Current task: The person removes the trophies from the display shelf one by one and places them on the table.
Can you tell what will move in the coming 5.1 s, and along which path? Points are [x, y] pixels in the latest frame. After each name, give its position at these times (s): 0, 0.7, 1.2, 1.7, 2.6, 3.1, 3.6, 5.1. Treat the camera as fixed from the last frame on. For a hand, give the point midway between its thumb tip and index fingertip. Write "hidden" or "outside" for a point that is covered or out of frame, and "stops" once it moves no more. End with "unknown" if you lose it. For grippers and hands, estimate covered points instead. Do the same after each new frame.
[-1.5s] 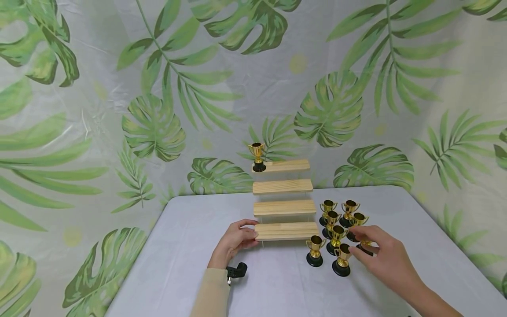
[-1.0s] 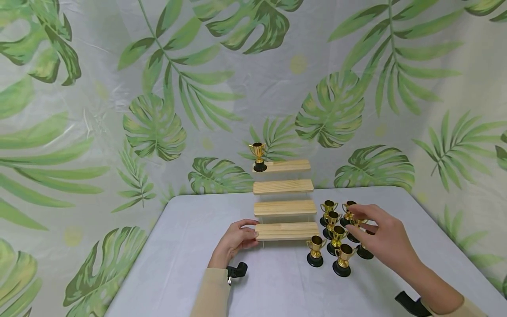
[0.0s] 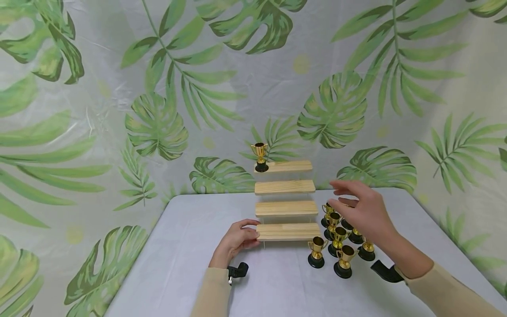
right hand: [331, 192] [314, 178] [300, 168] [284, 156] [269, 146] [265, 144] [259, 148] [264, 146]

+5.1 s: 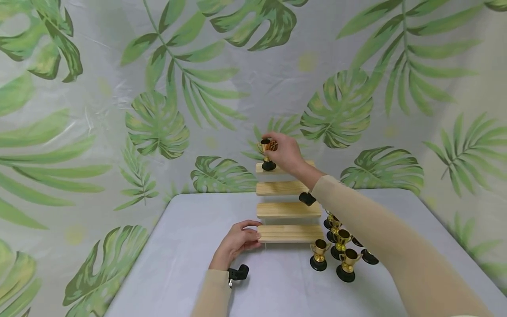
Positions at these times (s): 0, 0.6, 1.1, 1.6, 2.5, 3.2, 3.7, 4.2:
small gold trophy with black base: [268, 154] [275, 154] [292, 158] [313, 166] [343, 190] [357, 211] [370, 225] [378, 237]
right hand: [266, 146] [273, 145] [290, 149] [312, 157] [342, 181] [357, 201] [370, 214] [377, 228]

